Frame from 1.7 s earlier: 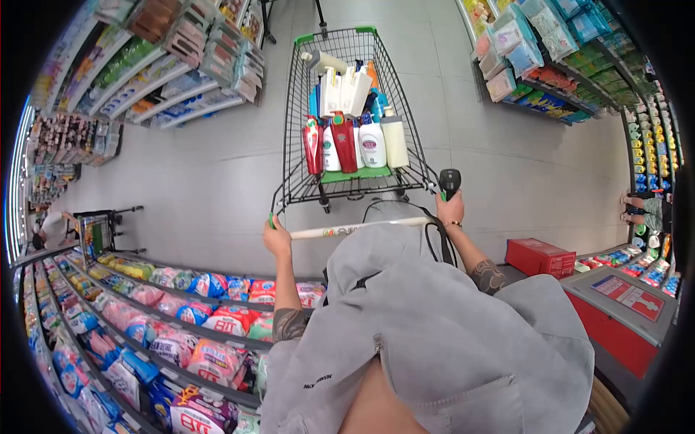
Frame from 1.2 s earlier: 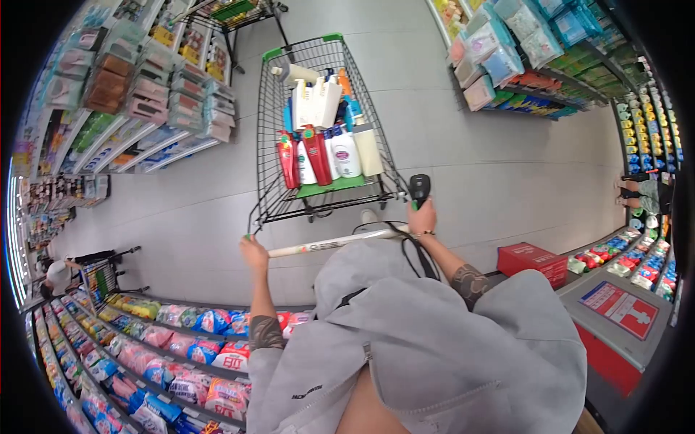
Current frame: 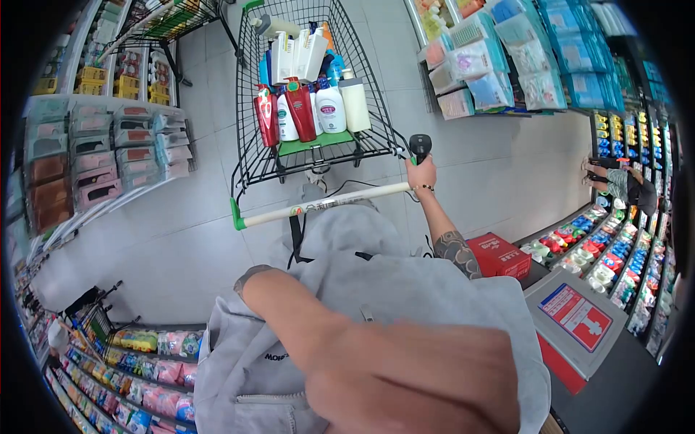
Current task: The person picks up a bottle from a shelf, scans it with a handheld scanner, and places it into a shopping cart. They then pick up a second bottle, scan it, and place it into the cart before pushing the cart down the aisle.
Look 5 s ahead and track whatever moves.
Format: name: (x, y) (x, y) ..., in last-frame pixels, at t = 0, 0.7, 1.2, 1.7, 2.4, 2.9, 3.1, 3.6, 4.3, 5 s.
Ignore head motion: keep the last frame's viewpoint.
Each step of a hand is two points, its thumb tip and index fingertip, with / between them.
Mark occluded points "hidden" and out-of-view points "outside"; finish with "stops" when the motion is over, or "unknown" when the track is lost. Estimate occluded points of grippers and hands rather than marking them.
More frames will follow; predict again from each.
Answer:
black wire shopping cart with green trim: (308, 109) (329, 40) outside outside outside outside outside outside outside outside
black handheld barcode scanner: (419, 146) (430, 78) (438, 27) outside outside outside outside outside stops
left hand: outside (244, 108)/(231, 105) (277, 55)/(276, 64) (294, 3)/(295, 10) outside outside outside outside (354, 6)/(348, 16) outside/(353, 3)
right hand: (409, 159)/(423, 158) (424, 88)/(436, 89) (434, 34)/(445, 35) outside outside outside outside outside outside outside

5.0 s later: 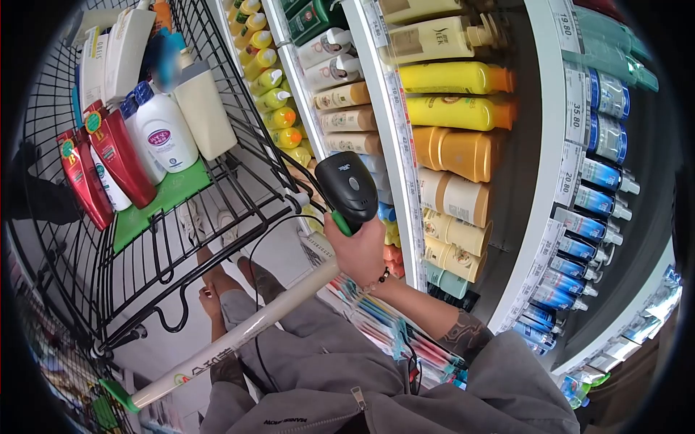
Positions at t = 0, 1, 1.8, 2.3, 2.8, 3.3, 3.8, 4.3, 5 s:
black wire shopping cart with green trim: (143, 152) (142, 156) (146, 152) (139, 149) (143, 148) (146, 159) (129, 147) (113, 94) hidden
black handheld barcode scanner: (346, 187) (350, 187) (351, 187) (345, 186) (340, 184) (348, 187) (347, 183) (315, 112) outside
right hand: (327, 216)/(340, 204) (327, 220)/(338, 206) (328, 217)/(335, 211) (331, 217)/(343, 203) (331, 217)/(347, 202) (343, 223)/(361, 198) (341, 219)/(362, 195) (309, 157)/(336, 132) (247, 25)/(280, 19)

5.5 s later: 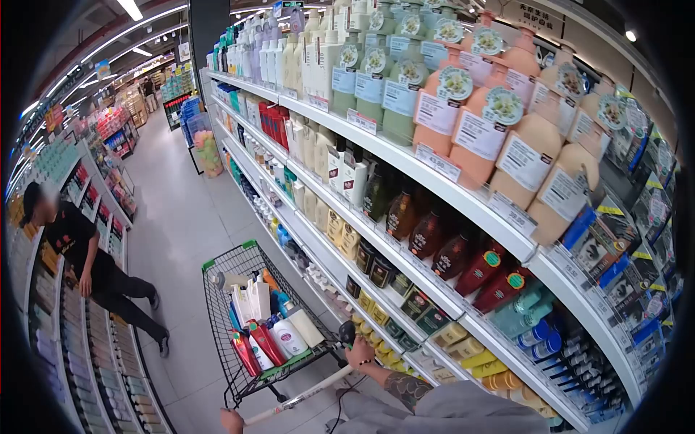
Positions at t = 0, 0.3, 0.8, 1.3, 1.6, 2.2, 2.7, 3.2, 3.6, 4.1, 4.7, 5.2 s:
black wire shopping cart with green trim: (267, 329) (258, 308) (245, 272) (228, 253) (211, 241) (194, 226) (195, 214) (204, 203) (198, 200) (176, 197) (160, 189) (159, 181)
black handheld barcode scanner: (347, 332) (335, 309) (318, 273) (292, 254) (274, 248) (244, 239) (241, 222) (251, 195) (242, 187) (220, 184) (200, 175) (195, 167)
left hand: (230, 408)/(228, 410) (227, 393)/(227, 397) (217, 355)/(216, 362) (194, 328)/(195, 334) (173, 303)/(172, 307) (152, 272)/(151, 275) (155, 260)/(152, 263) (179, 254)/(178, 259) (179, 251)/(180, 256) (158, 240)/(157, 245) (145, 220)/(143, 226) (147, 207)/(145, 212)
right hand: (347, 348)/(358, 337) (335, 324)/(346, 313) (319, 285)/(328, 274) (293, 264)/(302, 254) (270, 258)/(280, 252) (236, 247)/(248, 244) (235, 229)/(243, 227) (251, 199)/(259, 195) (242, 191)/(248, 186) (219, 188)/(225, 185) (199, 179)/(204, 174) (194, 170)/(199, 166)

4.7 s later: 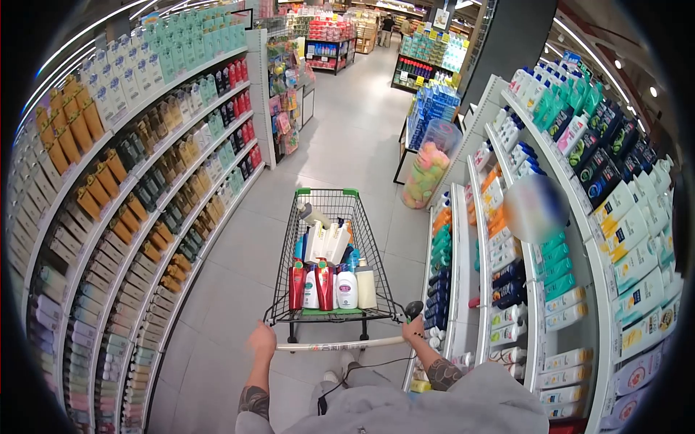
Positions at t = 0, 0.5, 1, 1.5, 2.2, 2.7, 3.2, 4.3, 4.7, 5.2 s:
black wire shopping cart with green trim: (329, 271) (338, 228) (351, 193) (356, 175) (345, 160) (343, 155) (353, 151) (367, 134) (376, 129) (395, 138)
black handheld barcode scanner: (414, 310) (415, 263) (420, 225) (416, 210) (391, 210) (378, 212) hidden (322, 162) (327, 143) (336, 139)
left hand: (267, 326)/(260, 326) (286, 280)/(277, 282) (309, 238)/(299, 240) (310, 203)/(302, 203) (299, 163)/(295, 160) (298, 153)/(298, 150) (305, 141)/(306, 139) (348, 116)/(346, 118) (366, 114)/(364, 117) (384, 118)/(382, 120)
right hand: (406, 322)/(419, 315) (409, 273)/(421, 270) (415, 234)/(426, 231) (410, 219)/(421, 216) (379, 213)/(390, 216) (370, 213)/(376, 219) (360, 196)/(363, 202) (320, 160)/(315, 164) (326, 141)/(321, 143) (338, 136)/(331, 139)

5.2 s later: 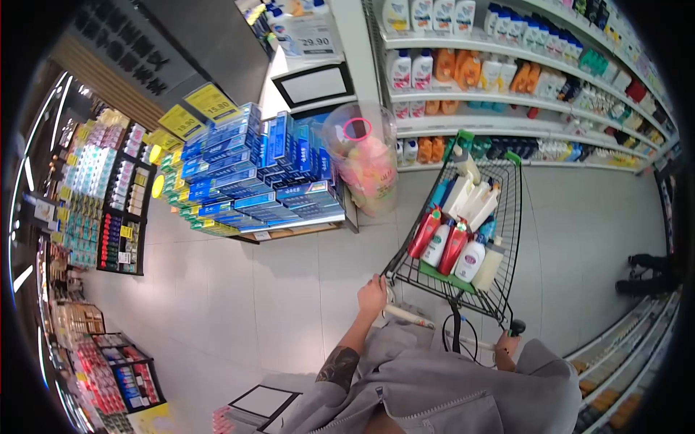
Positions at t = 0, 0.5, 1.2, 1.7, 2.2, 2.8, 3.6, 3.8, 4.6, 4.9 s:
black wire shopping cart with green trim: (460, 237) (460, 216) (468, 175) (507, 169) (554, 194) (572, 204) (588, 199) (592, 201) (611, 209) (615, 211)
black handheld barcode scanner: (517, 328) (504, 318) (497, 289) (521, 272) (554, 273) (571, 263) (588, 256) (591, 256) (611, 255) (616, 253)
left hand: (383, 277)/(378, 279) (379, 231)/(373, 234) (403, 166)/(398, 170) (443, 146)/(437, 147) (502, 149)/(495, 151) (531, 153)/(525, 155) (555, 158)/(549, 159) (563, 160)/(557, 161) (588, 171)/(584, 173) (594, 173)/(590, 175)
right hand: (507, 330)/(514, 335) (492, 319)/(499, 328) (486, 284)/(491, 298) (511, 267)/(513, 282) (547, 266)/(549, 279) (566, 259)/(568, 268) (584, 251)/(585, 260) (587, 250)/(588, 259) (608, 251)/(610, 259) (613, 249)/(615, 257)

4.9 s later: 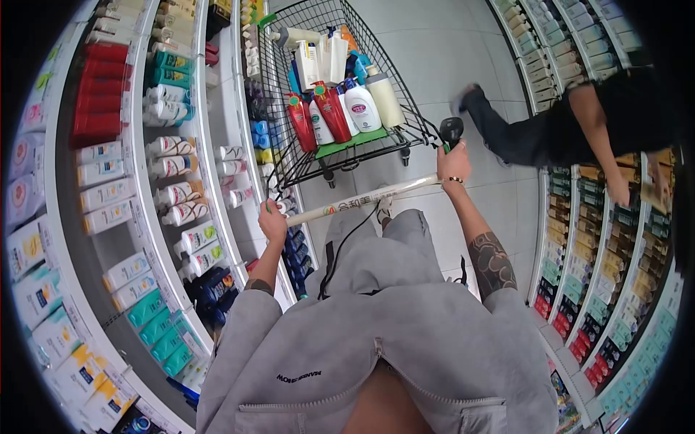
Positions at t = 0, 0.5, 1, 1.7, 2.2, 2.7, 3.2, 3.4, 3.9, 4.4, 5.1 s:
black wire shopping cart with green trim: (339, 103) (319, 48) (293, 3) outside outside outside outside outside outside outside outside
black handheld barcode scanner: (451, 131) (426, 70) (399, 23) outside outside outside outside outside outside outside outside
left hand: (269, 200)/(276, 206) (247, 139)/(255, 146) (235, 82)/(239, 90) (237, 32)/(239, 40) (245, 4)/(247, 11) outside outside outside outside outside outside
right hand: (443, 148)/(460, 143) (419, 85)/(434, 81) (392, 32)/(406, 32) outside outside outside outside outside outside outside outside

